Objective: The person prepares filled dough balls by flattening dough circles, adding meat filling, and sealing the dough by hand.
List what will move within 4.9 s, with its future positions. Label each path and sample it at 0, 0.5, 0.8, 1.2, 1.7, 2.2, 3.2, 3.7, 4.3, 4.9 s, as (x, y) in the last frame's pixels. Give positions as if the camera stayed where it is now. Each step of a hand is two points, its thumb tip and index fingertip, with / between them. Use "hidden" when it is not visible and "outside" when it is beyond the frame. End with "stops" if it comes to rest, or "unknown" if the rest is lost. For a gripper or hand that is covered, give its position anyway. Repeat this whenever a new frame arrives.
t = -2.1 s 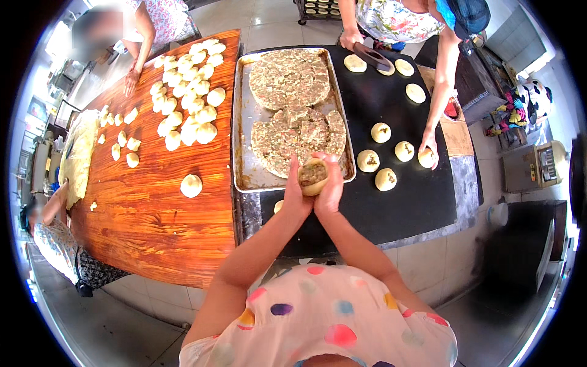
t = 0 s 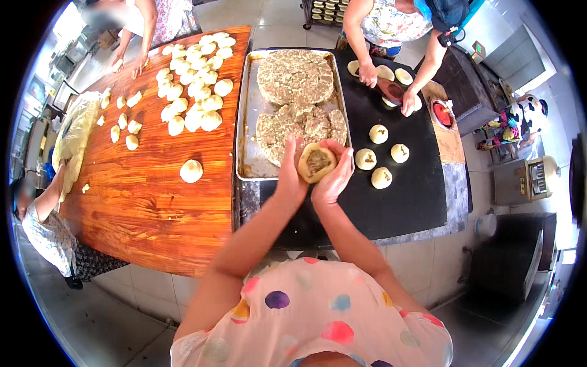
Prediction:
meat-filled dough ball: (316, 162) (317, 169) (312, 169) (320, 176) (331, 170) (331, 188) (336, 196) (343, 200) (359, 196) (403, 127)
left hand: (286, 138)/(308, 140) (303, 148)/(318, 150) (303, 148)/(313, 147) (327, 172)/(329, 158) (325, 159)/(335, 154) (324, 162)/(337, 162) (309, 160)/(339, 165) (323, 161)/(351, 165) (347, 161)/(370, 172) (304, 174)/(304, 173)
right hand: (354, 152)/(328, 144) (348, 152)/(319, 151) (321, 162)/(318, 146) (309, 188)/(319, 143) (314, 183)/(329, 145) (330, 167)/(328, 154) (313, 195)/(324, 191) (323, 203)/(333, 180) (359, 186)/(355, 176) (411, 122)/(407, 117)

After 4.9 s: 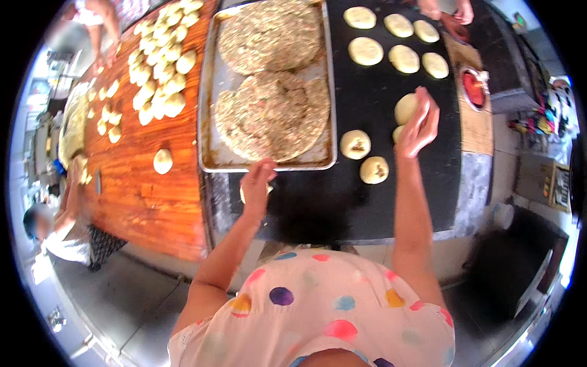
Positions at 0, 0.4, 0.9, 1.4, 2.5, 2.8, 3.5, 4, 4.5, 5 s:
meat-filled dough ball: (408, 109) (391, 107) stops
pale dough ball: (249, 193) (262, 195) (321, 219) (324, 216) (310, 219) (256, 204) (243, 208) (243, 201) (240, 179) (253, 184)
lump of meat filling: hidden hidden hidden hidden hidden hidden (280, 99) (293, 114) (249, 172) (262, 182)
left hand: (270, 166)/(272, 161) (258, 193)/(253, 190) (307, 204)/(307, 199) (272, 227)/(265, 215) (233, 205)/(235, 201) (221, 213)/(224, 210) (236, 203)/(245, 196) (233, 192)/(246, 184) (232, 157)/(251, 150) (246, 168)/(260, 153)
right hand: (420, 104)/(416, 95) (345, 170)/(343, 162) (326, 196)/(338, 184) (321, 185)/(340, 172) (310, 224)/(318, 215) (258, 203)/(267, 196) (279, 112)/(289, 87) (295, 127)/(293, 101) (248, 184)/(245, 150) (281, 161)/(270, 147)

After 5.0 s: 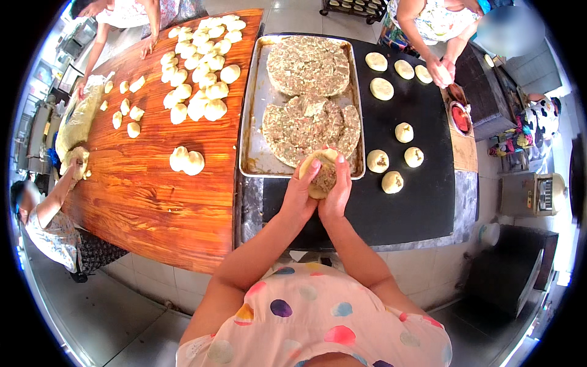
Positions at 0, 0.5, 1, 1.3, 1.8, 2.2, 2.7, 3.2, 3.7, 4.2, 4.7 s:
pale dough ball: (321, 173) (326, 175) (323, 171) (326, 168) (322, 180) (316, 181) (311, 186) (316, 188) (322, 189) (325, 184) (313, 190)
lump of meat filling: (323, 176) (327, 177) (324, 171) (327, 166) (322, 180) (316, 180) (318, 183) (319, 185) (321, 188) (326, 182) (314, 184)
left hand: (314, 161)/(321, 152) (321, 163)/(324, 154) (313, 147)/(328, 148) (314, 152)/(330, 151) (310, 153)/(323, 159) (302, 152)/(320, 153) (310, 145)/(320, 156) (306, 154)/(321, 153) (304, 161)/(330, 164) (309, 153)/(332, 163) (312, 168)/(322, 160)
right hand: (343, 158)/(330, 148) (336, 161)/(333, 151) (340, 148)/(326, 142) (340, 156)/(335, 149) (331, 156)/(322, 153) (335, 161)/(325, 157) (322, 161)/(314, 161) (320, 170)/(318, 157) (343, 170)/(327, 165) (356, 164)/(328, 160) (303, 199)/(325, 165)

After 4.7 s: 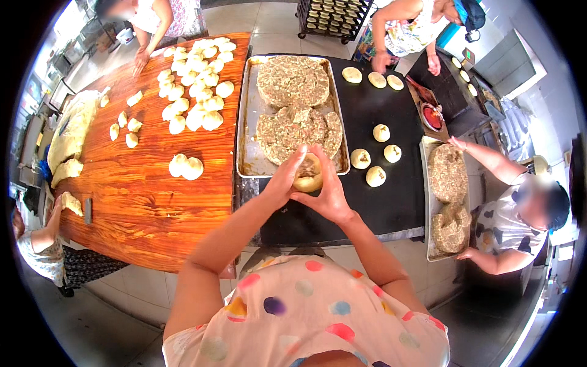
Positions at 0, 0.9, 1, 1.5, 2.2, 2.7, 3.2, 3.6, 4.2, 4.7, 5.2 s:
pale dough ball: (308, 173) (318, 184) (317, 191) (324, 188) (322, 190) (319, 191) (305, 187) (307, 192) (319, 204) (332, 202) (349, 189)
lump of meat filling: (308, 168) (320, 187) (318, 190) (325, 188) (324, 187) (333, 189) (314, 190) hidden hidden hidden hidden
left hand: (306, 154)/(312, 150) (320, 179)/(327, 171) (322, 184)/(330, 179) (295, 156)/(326, 158) (307, 168)/(328, 171) (282, 155)/(317, 156) (286, 160)/(319, 163) (289, 162)/(320, 164) (304, 156)/(337, 172) (324, 169)/(344, 180) (338, 167)/(352, 172)
right hand: (300, 180)/(317, 150) (305, 194)/(318, 164) (304, 199)/(313, 170) (303, 186)/(309, 171) (306, 191)/(316, 168) (306, 188)/(313, 183) (296, 187)/(302, 178) (302, 185)/(304, 171) (309, 192)/(303, 179) (323, 195)/(326, 173) (360, 165)/(355, 166)

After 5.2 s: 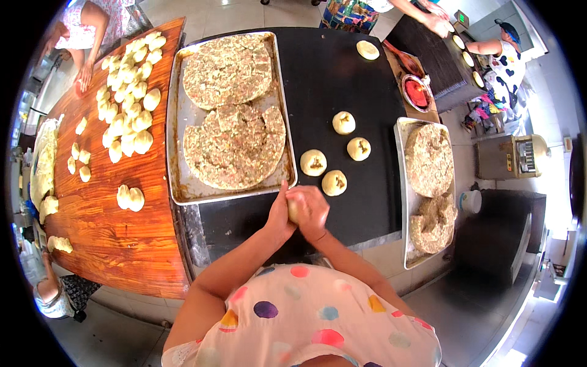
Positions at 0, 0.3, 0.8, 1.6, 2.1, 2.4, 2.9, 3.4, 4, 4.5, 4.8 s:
pale dough ball: (296, 210) (328, 101) (318, 96) stops
pale dough ball: (124, 196) (124, 196) (130, 199) (283, 238) (273, 239) (274, 240) (272, 239) (277, 238) (221, 229) (217, 232) (210, 210)
lump of meat filling: hidden hidden hidden hidden hidden hidden hidden hidden hidden (235, 135) (227, 144)
left hand: (281, 183)/(300, 186) (242, 183)/(250, 181) (124, 194)/(126, 203) (262, 227)/(261, 220) (232, 246)/(239, 246) (228, 247)/(235, 247) (238, 247)/(245, 247) (251, 241)/(257, 242) (207, 217)/(226, 215) (207, 224)/(221, 218) (203, 203)/(215, 196)
right hand: (300, 192)/(295, 191) (338, 92)/(333, 89) (285, 174)/(282, 169) (308, 215)/(312, 210) (278, 213)/(298, 202) (267, 209)/(288, 197) (272, 222)/(285, 205) (283, 233)/(293, 226) (217, 123)/(223, 106) (239, 148)/(226, 123) (229, 162)/(224, 131)

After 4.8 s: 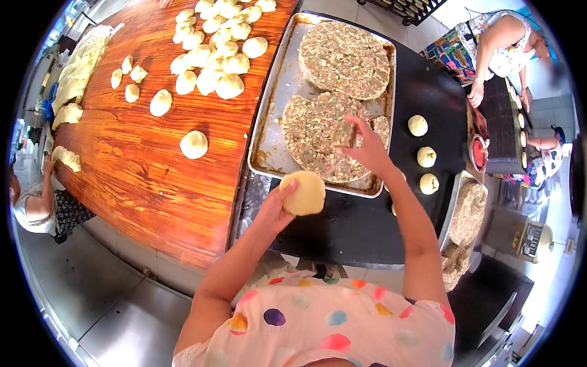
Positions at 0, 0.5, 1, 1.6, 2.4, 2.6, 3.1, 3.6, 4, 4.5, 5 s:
pale dough ball: (303, 193) (325, 189) (340, 194) (344, 192) (353, 190) (350, 192) (336, 214) (331, 218) (336, 214) (348, 216) (352, 218)
lump of meat filling: (345, 134) (325, 182) (337, 194) (336, 196) (348, 184) (347, 185) (337, 192) (326, 201) (333, 201) (348, 198) (351, 205)
left hand: (294, 181)/(303, 177) (321, 167)/(329, 163) (336, 176)/(337, 166) (338, 176)/(341, 165) (334, 155)/(353, 163) (336, 164)/(345, 168) (336, 167)/(341, 178) (322, 171)/(336, 177) (324, 175)/(338, 173) (342, 161)/(364, 175) (348, 198)/(341, 173)
right hand: (340, 152)/(346, 120) (333, 189)/(350, 158) (355, 177)/(350, 164) (349, 175)/(346, 165) (374, 174)/(359, 165) (348, 174)/(350, 165) (352, 185)/(345, 176) (349, 196)/(346, 174) (361, 190)/(345, 181) (384, 191)/(357, 173) (394, 193)/(350, 180)

